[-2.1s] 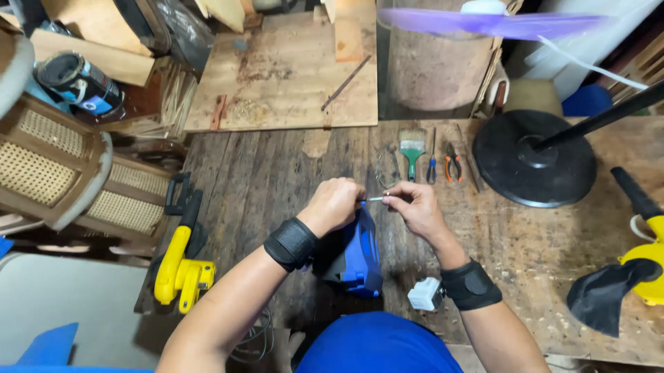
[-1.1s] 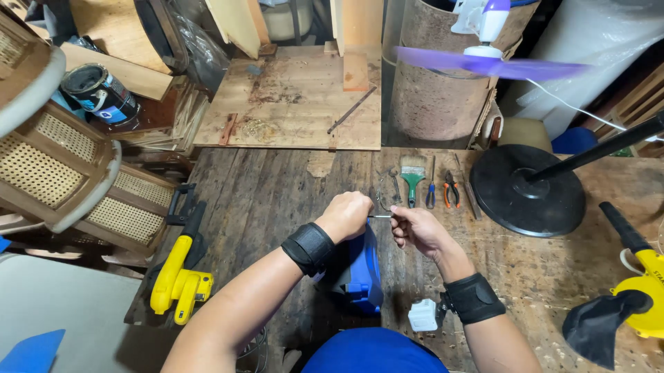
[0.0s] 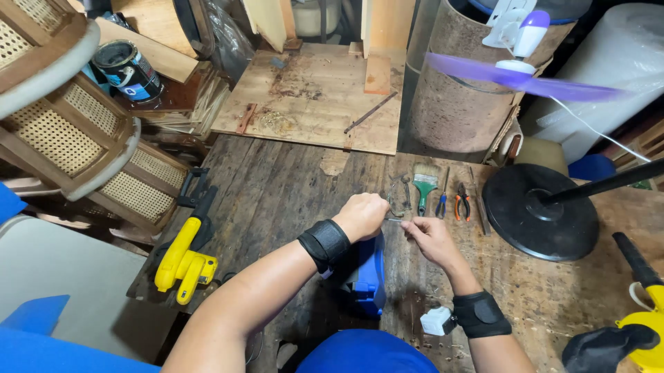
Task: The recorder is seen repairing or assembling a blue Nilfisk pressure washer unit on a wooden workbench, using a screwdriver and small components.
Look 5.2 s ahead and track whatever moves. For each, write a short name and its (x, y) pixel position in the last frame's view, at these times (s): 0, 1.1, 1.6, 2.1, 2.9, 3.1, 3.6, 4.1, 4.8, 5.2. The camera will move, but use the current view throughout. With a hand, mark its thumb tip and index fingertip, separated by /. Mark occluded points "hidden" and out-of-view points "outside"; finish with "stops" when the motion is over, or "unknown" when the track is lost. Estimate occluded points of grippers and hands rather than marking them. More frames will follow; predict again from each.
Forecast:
right hand: (404, 224)/(407, 235) (409, 217)/(403, 221) (403, 223)/(402, 231) (400, 221)/(401, 236) (397, 223)/(397, 231) (393, 229)/(392, 229) (395, 216)/(399, 213) (408, 211)/(402, 227) (407, 212)/(406, 228) (405, 219)/(403, 226)

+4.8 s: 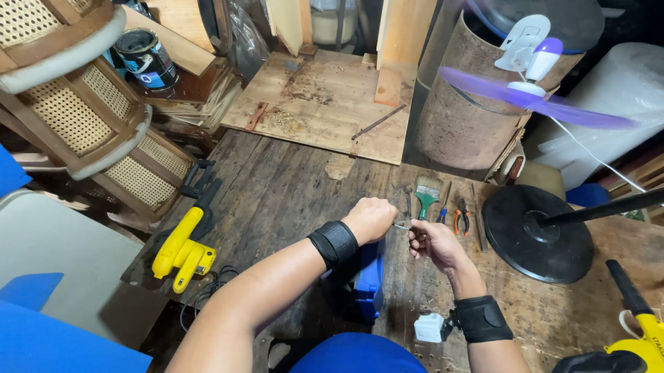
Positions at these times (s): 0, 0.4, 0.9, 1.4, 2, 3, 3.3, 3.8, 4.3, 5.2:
right hand: (415, 220)/(412, 236) (413, 227)/(410, 234) (413, 224)/(410, 237) (409, 226)/(409, 228) (417, 222)/(407, 237) (407, 229)/(411, 219) (410, 228)/(408, 227) (410, 228)/(413, 227) (413, 229)/(409, 222) (410, 227)/(412, 220)

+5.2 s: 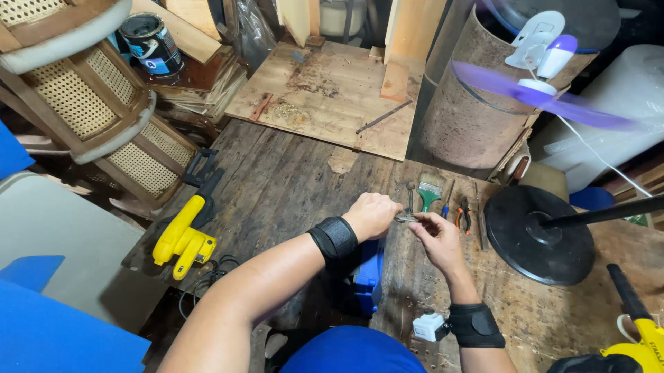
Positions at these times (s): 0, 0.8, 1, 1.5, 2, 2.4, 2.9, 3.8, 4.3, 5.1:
right hand: (412, 225)/(414, 218) (412, 225)/(415, 224) (416, 227)/(414, 224) (415, 228)/(412, 218) (414, 232)/(413, 227) (411, 225)/(416, 225) (417, 220)/(413, 224) (422, 227)/(416, 224) (418, 231)/(414, 232) (416, 223)/(412, 230)

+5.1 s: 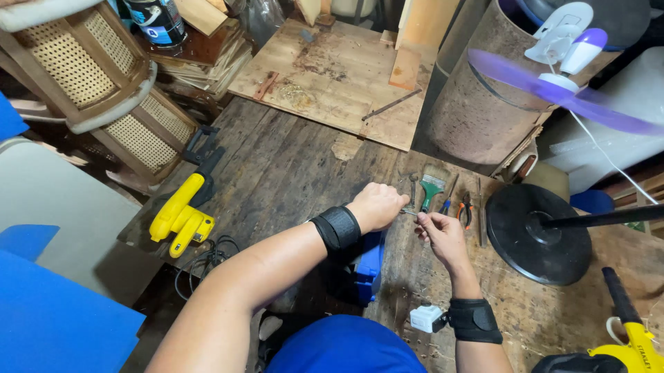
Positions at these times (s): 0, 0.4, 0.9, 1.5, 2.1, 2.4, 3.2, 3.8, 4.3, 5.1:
small silver hex key: (410, 212) (409, 211) (409, 214) (410, 214) (411, 212) (410, 212) (411, 218) (411, 225) (423, 251) hidden
left hand: (396, 207)/(399, 205) (397, 208)/(400, 206) (396, 210)/(402, 206) (394, 207)/(402, 202) (393, 208)/(401, 204) (391, 209)/(400, 204) (392, 205)/(397, 202) (405, 209)/(402, 209) (421, 224)/(425, 214) (370, 219)/(368, 201)
right hand: (421, 217)/(416, 223) (419, 213)/(414, 218) (419, 215)/(420, 210) (419, 224)/(419, 219) (423, 213)/(419, 222) (424, 212)/(418, 226) (426, 220)/(424, 218) (420, 221)/(411, 216) (415, 234)/(412, 230) (480, 289)/(476, 293)

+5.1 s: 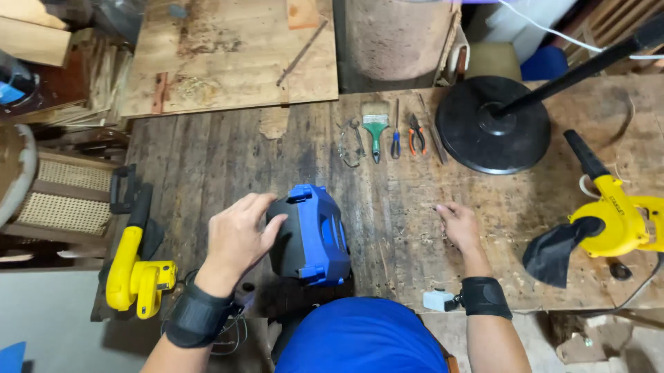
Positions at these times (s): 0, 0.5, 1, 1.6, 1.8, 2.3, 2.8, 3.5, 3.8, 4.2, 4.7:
blue and black pressure washer unit: (309, 236) (307, 237) (307, 240) (308, 241) (307, 240) (309, 231) (313, 227) (325, 225) (334, 225) (339, 223) (339, 223)
black plastic handle: (123, 190) (123, 190) (123, 190) (123, 190) (123, 190) (123, 190) (123, 190) (123, 190) (123, 190) (123, 190) (115, 177)
left hand: (284, 217)/(273, 199) (293, 217)/(277, 184) (293, 209)/(279, 181) (291, 211)/(279, 185) (289, 213)/(276, 186) (292, 208)/(280, 182) (296, 206)/(284, 181) (304, 207)/(289, 181) (300, 209)/(284, 182) (186, 200)/(176, 191) (100, 178)/(92, 181)
right hand: (438, 208)/(436, 211) (426, 244)/(430, 245) (402, 235)/(409, 241) (410, 233)/(416, 242) (415, 238)/(415, 241) (385, 253)/(385, 249) (381, 254)/(384, 249) (383, 250)/(388, 249) (388, 241)/(386, 243) (395, 234)/(399, 236) (389, 224)/(393, 227)

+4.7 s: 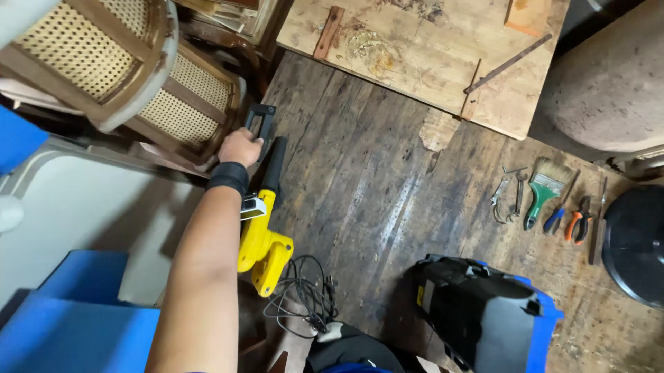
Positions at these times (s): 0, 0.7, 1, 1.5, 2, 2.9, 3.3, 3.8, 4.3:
blue and black pressure washer unit: (488, 316) (488, 316) (488, 316) (488, 316) (488, 316) (467, 315) (468, 314) (469, 316) (473, 320)
black plastic handle: (258, 128) (265, 133) (271, 120) (372, 145) (579, 337) (547, 357) (544, 365) (541, 370) (532, 367)
left hand: (261, 140)/(250, 137) (270, 137)/(260, 138) (265, 122)/(265, 115) (357, 171)/(366, 155) outside outside/(513, 327) stops
right hand: (512, 327)/(513, 329) (537, 336)/(538, 339) (553, 346)/(553, 348) (608, 348)/(605, 339) outside/(568, 366) outside outside outside outside

